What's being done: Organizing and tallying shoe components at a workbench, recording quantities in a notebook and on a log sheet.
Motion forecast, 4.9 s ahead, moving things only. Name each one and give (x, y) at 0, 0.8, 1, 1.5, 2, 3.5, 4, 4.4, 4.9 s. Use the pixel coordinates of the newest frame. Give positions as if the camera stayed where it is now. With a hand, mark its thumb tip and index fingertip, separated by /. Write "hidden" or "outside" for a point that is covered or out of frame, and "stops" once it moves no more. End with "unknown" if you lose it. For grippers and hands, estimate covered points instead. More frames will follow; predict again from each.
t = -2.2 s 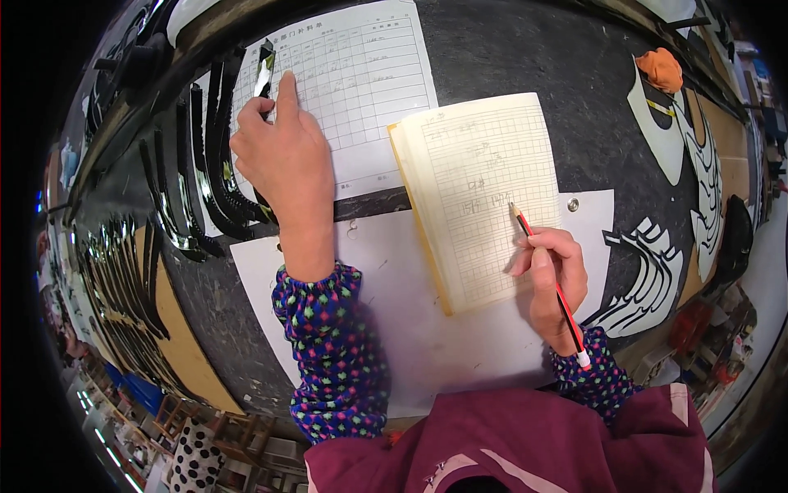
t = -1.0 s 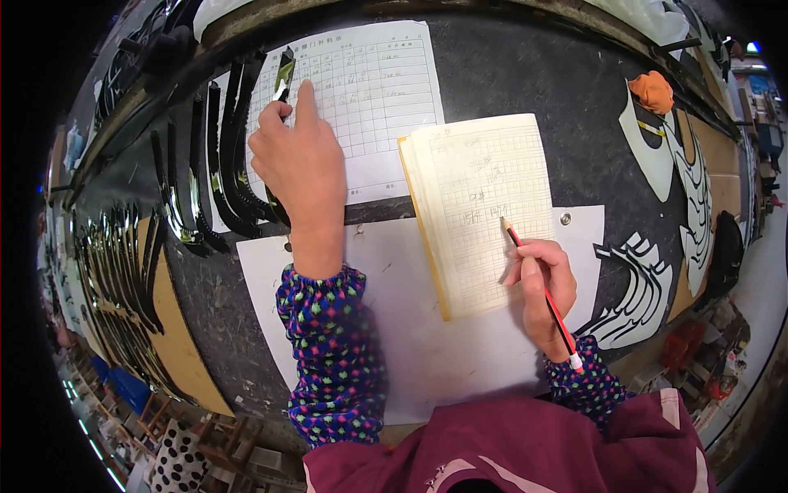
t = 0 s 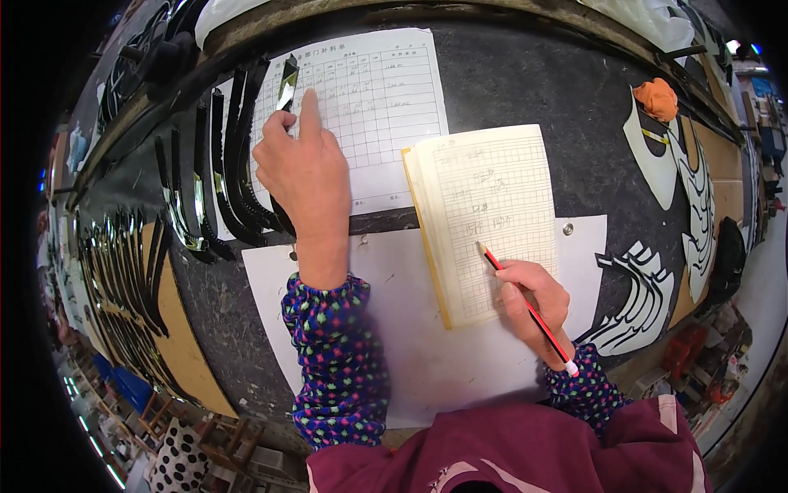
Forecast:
yellow-covered grid notebook: (481, 223) (481, 223) (481, 223) (481, 223) (481, 223) (481, 223) (478, 235) (456, 215) (527, 187)
red and black pencil: (529, 308) (527, 306) (526, 309) (521, 314) (520, 314) (532, 317) (567, 269) (552, 227) (613, 206)
left hand: (313, 130)/(310, 94) (315, 133)/(309, 94) (310, 138)/(304, 100) (302, 141)/(297, 101) (300, 140)/(295, 100) (297, 135)/(288, 88) (283, 143)/(275, 95) (278, 133)/(268, 86) (275, 180)/(274, 139)
right hand: (502, 285)/(502, 272) (503, 284)/(502, 269) (504, 289)/(497, 274) (499, 296)/(493, 278) (497, 297)/(491, 280) (504, 292)/(498, 274) (536, 238)/(560, 203) (522, 210)/(554, 166) (581, 178)/(615, 146)

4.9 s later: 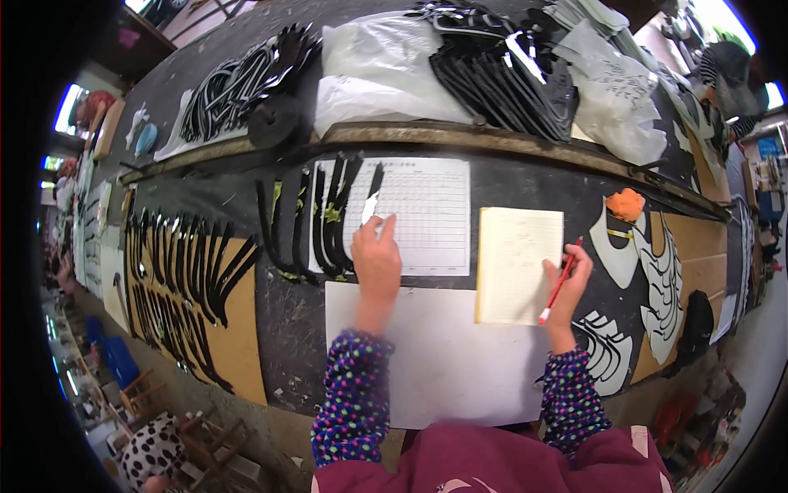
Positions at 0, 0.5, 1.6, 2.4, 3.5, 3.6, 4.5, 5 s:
yellow-covered grid notebook: (520, 266) (528, 235) (547, 226) (534, 196) (538, 186) (539, 187) (537, 192) (542, 192)
red and black pencil: (561, 281) (558, 247) (579, 224) (556, 230) (581, 194) (583, 190) (546, 174) (543, 173)
left hand: (387, 241)/(391, 218) (399, 333)/(408, 320) unknown
right hand: (546, 265)/(567, 249) (548, 229)/(564, 217) (573, 214)/(579, 198) (565, 220)/(573, 210) (588, 183)/(595, 175) (590, 181)/(597, 173) (570, 184)/(574, 177) (568, 179)/(572, 175)

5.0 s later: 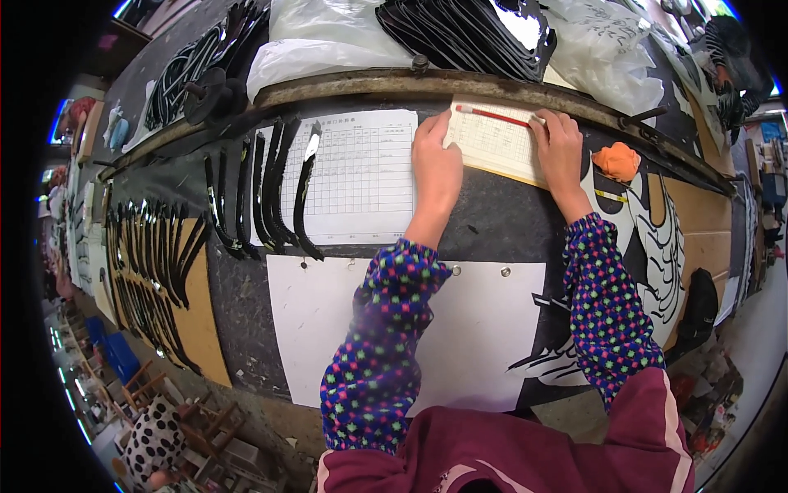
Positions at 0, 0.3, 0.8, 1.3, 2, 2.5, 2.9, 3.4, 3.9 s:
red and black pencil: (497, 117) (496, 159) (488, 161) (458, 106) (557, 130) (491, 118) (449, 118) (517, 114) (551, 117)
left hand: (444, 143)/(448, 113) (423, 205)/(431, 176) (429, 229)/(443, 204) (435, 234)/(452, 209) (462, 161)/(460, 136) (458, 169)/(461, 143) (425, 257)/(438, 230) (384, 320)/(390, 298) (471, 142)/(455, 125)
right hand: (530, 122)/(536, 118) (522, 134)/(524, 130) (519, 167)/(516, 158) (485, 124)/(480, 110) (554, 157)/(566, 144) (522, 145)/(515, 122) (471, 128)/(476, 111) (537, 128)/(535, 115) (562, 125)/(563, 119)

